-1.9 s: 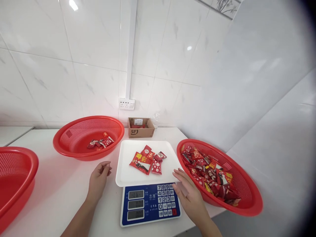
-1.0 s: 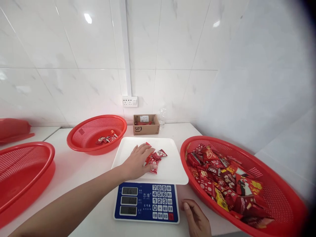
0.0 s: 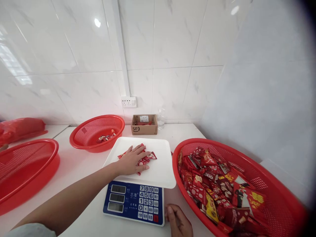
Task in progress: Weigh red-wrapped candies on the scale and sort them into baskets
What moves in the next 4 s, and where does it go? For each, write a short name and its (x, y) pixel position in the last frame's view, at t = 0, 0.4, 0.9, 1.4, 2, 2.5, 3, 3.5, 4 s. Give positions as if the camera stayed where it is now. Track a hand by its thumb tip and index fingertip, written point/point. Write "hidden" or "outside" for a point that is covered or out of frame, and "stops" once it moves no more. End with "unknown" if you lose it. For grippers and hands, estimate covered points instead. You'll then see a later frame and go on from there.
left hand: (148, 167)/(151, 153) (131, 158)/(135, 149) (123, 171)/(130, 161) (125, 169)/(131, 161) (135, 158)/(140, 148) (140, 147)/(142, 145) (139, 150)/(141, 147) (132, 147)/(140, 149) (136, 154)/(140, 150)

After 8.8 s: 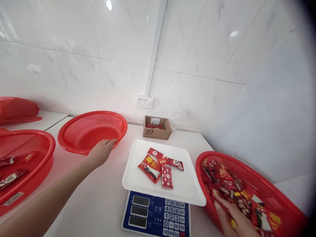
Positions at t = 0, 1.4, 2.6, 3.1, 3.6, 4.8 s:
large red, yellow and white snack packet: (151, 168) (143, 168) hidden (104, 146) stops
red polka-dot candy packet: (167, 177) (166, 177) (168, 177) (169, 180) (169, 179) (134, 152)
small red candy packet with round logo: (155, 153) (155, 153) (128, 131) (124, 145) hidden hidden
small orange-red candy packet: (163, 161) (163, 161) (163, 161) (169, 164) hidden (102, 146)
round red plastic basket: (93, 132) (101, 136) stops
left hand: (112, 144)/(115, 141) (146, 163)/(142, 164) (128, 133)/(130, 130) (165, 165)/(171, 164) (130, 139)/(132, 136) (134, 150)/(136, 149)
right hand: (214, 205)/(213, 198) (166, 188)/(162, 177) (166, 187)/(162, 177) (166, 187)/(162, 177) (166, 187)/(162, 177) (173, 181)/(168, 174)

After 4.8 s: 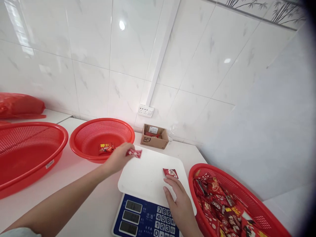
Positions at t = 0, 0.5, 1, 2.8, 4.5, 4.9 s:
red polka-dot candy packet: (135, 153) (111, 147) (111, 147) (111, 147) hidden hidden
dark red candy packet with white circle: (171, 173) (166, 174) (140, 171) (81, 144) hidden hidden
round red plastic basket: (102, 140) (102, 140) (102, 140) hidden (87, 119) (87, 119)
large red plastic basket: (27, 155) (27, 155) (27, 155) (27, 155) hidden (93, 155)
left hand: (132, 154)/(135, 153) (127, 164)/(131, 160) (141, 172)/(142, 169) unknown
right hand: (166, 187)/(162, 180) (171, 178)/(164, 172) (153, 183)/(153, 172) (162, 192)/(162, 183) (180, 195)/(177, 186) (211, 223)/(210, 204)

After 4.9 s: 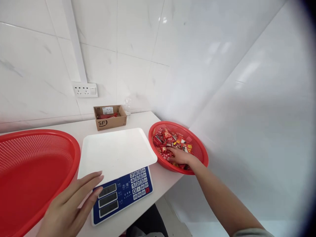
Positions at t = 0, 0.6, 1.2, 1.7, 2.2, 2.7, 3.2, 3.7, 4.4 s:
red polka-dot candy packet: hidden (166, 144) (130, 140) (107, 153) (110, 151) (109, 152) (110, 151) (109, 152) (107, 152)
red candy packet with cream label: hidden hidden (138, 142) (118, 148) (114, 148) (108, 142) stops
plain bright red snack packet: hidden hidden hidden hidden hidden (165, 137) (164, 137) (144, 144) (127, 151)
left hand: (96, 194)/(101, 179) (110, 167)/(114, 160) (107, 161)/(111, 154) (115, 173)/(120, 157) (115, 173)/(119, 157) (117, 173)/(120, 158) (116, 173)/(120, 157) (117, 177)/(121, 160) (119, 176)/(120, 158)
right hand: (168, 159)/(166, 148) (165, 145)/(165, 140) (129, 147)/(133, 146) (127, 146)/(125, 145) (124, 155)/(120, 150) (164, 137)/(164, 133) (163, 139)/(164, 137) (149, 148)/(143, 140) (129, 160)/(126, 146)

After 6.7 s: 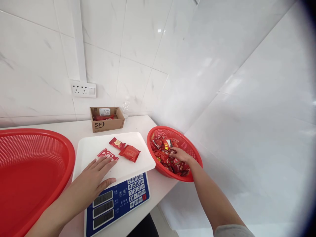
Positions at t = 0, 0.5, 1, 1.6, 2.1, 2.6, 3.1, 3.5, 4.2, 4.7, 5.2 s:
maroon candy packet with white lettering: hidden hidden hidden (163, 147) (131, 160) (126, 166) stops
maroon candy packet with checkered edge: hidden hidden hidden hidden (126, 163) (117, 173) (111, 171) (110, 172) (113, 174) stops
left hand: (114, 178)/(117, 161) (114, 178)/(117, 161) (114, 178)/(117, 161) (114, 179)/(117, 162) (115, 179)/(118, 159) (114, 186)/(121, 170) (115, 180)/(116, 166) (112, 181)/(117, 166) (109, 174)/(119, 166) (112, 164)/(114, 154) (111, 155)/(113, 145)
right hand: (169, 153)/(168, 151) (168, 152)/(167, 150) (167, 150)/(167, 149) (161, 146)/(162, 145) (132, 161)/(129, 157) (125, 163)/(123, 152) (128, 171)/(122, 163) (127, 167)/(123, 156) (135, 164)/(131, 160) (164, 162)/(162, 157) (164, 165)/(161, 160)

